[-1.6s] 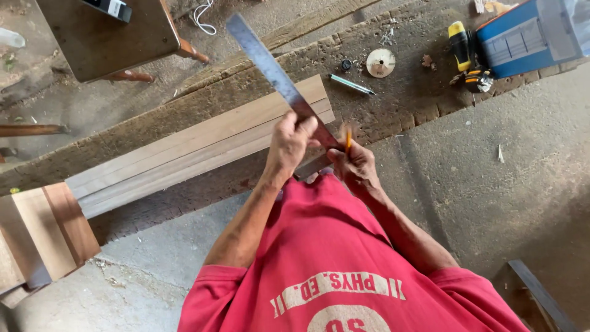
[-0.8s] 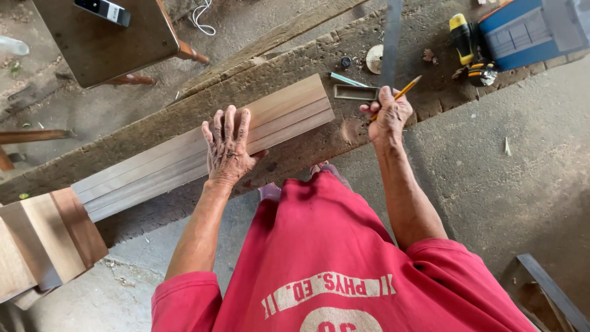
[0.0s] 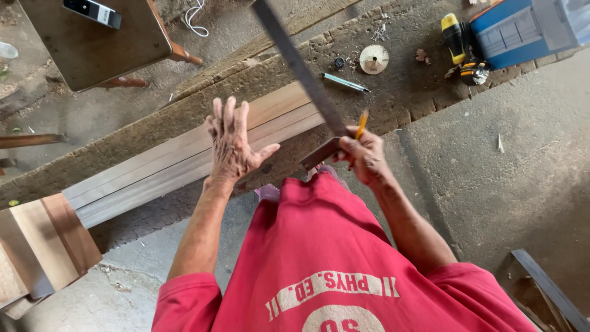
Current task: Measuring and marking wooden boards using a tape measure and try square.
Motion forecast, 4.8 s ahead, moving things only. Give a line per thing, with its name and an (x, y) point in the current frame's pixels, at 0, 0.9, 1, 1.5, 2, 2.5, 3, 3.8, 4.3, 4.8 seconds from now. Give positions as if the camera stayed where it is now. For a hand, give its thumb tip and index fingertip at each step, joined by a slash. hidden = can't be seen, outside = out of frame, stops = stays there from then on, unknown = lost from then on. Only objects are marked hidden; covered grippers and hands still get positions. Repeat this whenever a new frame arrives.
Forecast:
metal try square: (312, 89) (240, 124) (239, 118) (242, 109) (243, 108) (243, 106) (238, 106) (243, 108) stops
yellow pencil: (360, 132) (356, 138) (378, 132) (388, 150) (381, 139) (348, 114) (369, 84) (386, 76) stops
light green pen: (346, 83) (346, 83) (346, 83) (346, 83) (346, 83) (346, 83) (346, 83) (353, 65) (335, 102) (328, 100)
left hand: (276, 147)/(243, 104) (236, 130)/(241, 110) (231, 127)/(238, 110) (233, 115)/(242, 102) (233, 114)/(242, 98) (229, 115)/(242, 97) (227, 113)/(239, 97) (229, 114)/(241, 98) stops
right hand: (344, 137)/(338, 133) (342, 141)/(335, 142) (361, 133)/(354, 135) (386, 140)/(372, 147) (365, 134)/(364, 133) (334, 107)/(338, 105) (355, 82)/(355, 95) (355, 80)/(357, 83) (327, 95)/(332, 92) (322, 94)/(326, 94)

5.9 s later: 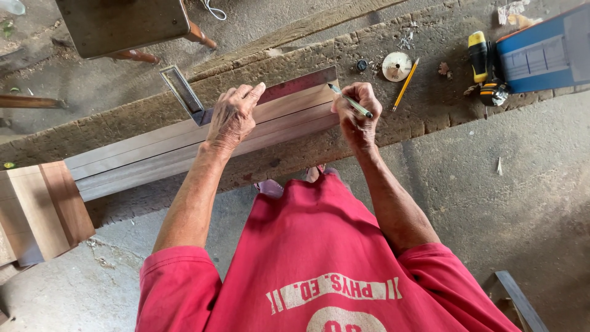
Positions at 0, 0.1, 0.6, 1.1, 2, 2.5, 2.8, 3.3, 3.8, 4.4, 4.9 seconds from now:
metal try square: (263, 96) (263, 95) (263, 95) (264, 96) (305, 83) (316, 71) (319, 76) (311, 79) (325, 79) (349, 68) (350, 68)
light green pen: (350, 101) (351, 100) (350, 100) (348, 102) (351, 145) (355, 136) (353, 135) (346, 147) (359, 143) (381, 138) (383, 135)
left hand: (250, 102)/(263, 85) (250, 103)/(263, 85) (249, 101)/(262, 85) (250, 101)/(263, 85) (308, 111)/(289, 96) (302, 153)/(323, 105) (300, 152)/(323, 104) (300, 153)/(320, 106) (310, 157)/(315, 103) (88, 203)/(74, 217) (101, 200)/(84, 193)
right hand: (341, 94)/(347, 94) (340, 93)/(348, 94) (340, 94)/(346, 95) (341, 96)/(344, 94) (332, 143)/(326, 144) (334, 129)/(331, 136) (334, 129)/(329, 136) (329, 142)/(322, 140) (338, 139)/(331, 137) (361, 130)/(359, 130) (362, 127)/(360, 128)

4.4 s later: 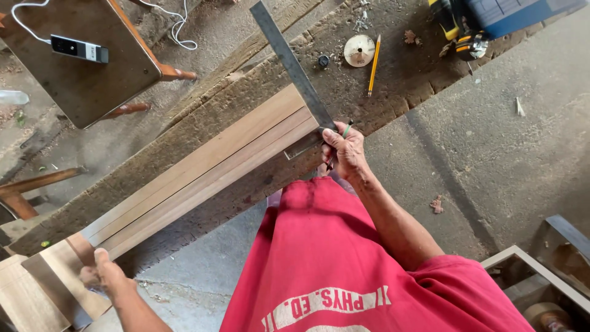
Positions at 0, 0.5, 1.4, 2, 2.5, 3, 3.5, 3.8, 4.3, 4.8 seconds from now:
metal try square: (297, 74) (296, 74) (295, 73) (302, 76) (301, 78) (303, 78) (319, 78) (308, 80) stops
light green pen: (345, 134) (344, 130) (344, 130) (348, 129) (344, 131) (350, 134) (363, 138) (353, 134) stops
bunch of long wooden boards: (206, 175) (206, 174) (200, 172) (229, 156) (207, 166) (206, 170) (205, 178) (205, 178) (208, 172) (202, 174)
left hand: (107, 257)/(100, 271) (115, 251)/(101, 248) (113, 250)/(96, 240) (125, 238)/(108, 237) (116, 243)/(97, 241) (115, 245)/(99, 242) (192, 194)/(156, 177) (128, 186)/(94, 195) (100, 235)/(100, 241) (108, 248)/(115, 264)
right hand: (327, 130)/(326, 129) (326, 127)/(325, 128) (325, 128)/(326, 132) (330, 128)/(332, 129) (328, 130)/(333, 131) (331, 131)/(331, 134) (344, 135)/(341, 136) (334, 132)/(334, 134) stops

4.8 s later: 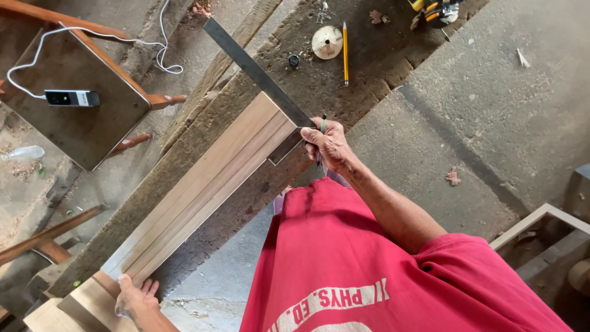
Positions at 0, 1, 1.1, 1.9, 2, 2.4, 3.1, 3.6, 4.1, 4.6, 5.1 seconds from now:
metal try square: (265, 83) (269, 82) (270, 81) (239, 101) (239, 97) (238, 96) (237, 95) (236, 98) stops
light green pen: (323, 127) (327, 127) (327, 126) (303, 142) (302, 141) (298, 141) (298, 141) (325, 124) (274, 110) (266, 111) (289, 133)
bunch of long wooden boards: (201, 190) (209, 187) (211, 186) (182, 199) stops
left hand: (123, 274)/(133, 287) (121, 263)/(119, 262) (120, 259)/(116, 258) (281, 177)/(244, 118) (281, 179)/(252, 118) (265, 173)/(259, 122) stops
right hand: (304, 129)/(305, 132) (307, 129)/(308, 132) (307, 129)/(308, 132) (284, 146)/(286, 148) (283, 143)/(285, 145) (281, 144)/(282, 147) (282, 143)/(284, 147) (316, 129)/(321, 124) (272, 116)/(268, 102) (263, 117)/(259, 102) (283, 137)/(282, 125)

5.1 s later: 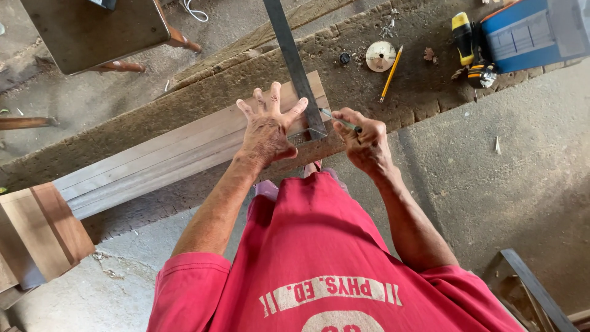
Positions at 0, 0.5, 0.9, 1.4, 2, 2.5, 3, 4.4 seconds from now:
metal try square: (297, 72) (298, 69) (296, 71) (321, 65) (335, 76) stops
light green pen: (341, 121) (348, 136) (341, 125) (359, 120) hidden hidden hidden hidden
yellow and black tape measure: (481, 77) (481, 77) (481, 77) (481, 77) (481, 77) (458, 94) (158, 284) outside
left hand: (291, 156)/(307, 103) (290, 154)/(307, 103) (286, 151)/(302, 102) (309, 153)/(286, 84) (272, 217)/(262, 203) (304, 218)/(291, 185) (262, 234)/(268, 200) (78, 227)/(85, 218)
right hand: (336, 123)/(335, 111) (342, 136)/(333, 141) (335, 124)/(330, 132) (346, 125)/(346, 124) (431, 77)/(473, 60) (446, 108)/(462, 90) (268, 238)/(269, 203) (291, 95)/(298, 89)

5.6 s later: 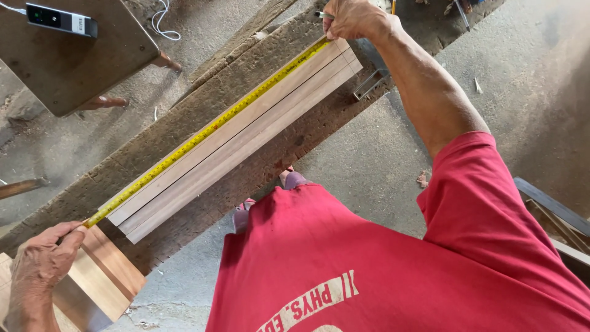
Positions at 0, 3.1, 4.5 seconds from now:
light green pen: (324, 16) hidden (372, 30)
yellow and black tape measure: (63, 240) (91, 213) (58, 234)
left hand: (81, 232)/(75, 226) (106, 197)/(111, 195) (73, 226)/(68, 221)
right hand: (328, 36)/(328, 30) (367, 20)/(377, 21) (352, 25)/(351, 39)

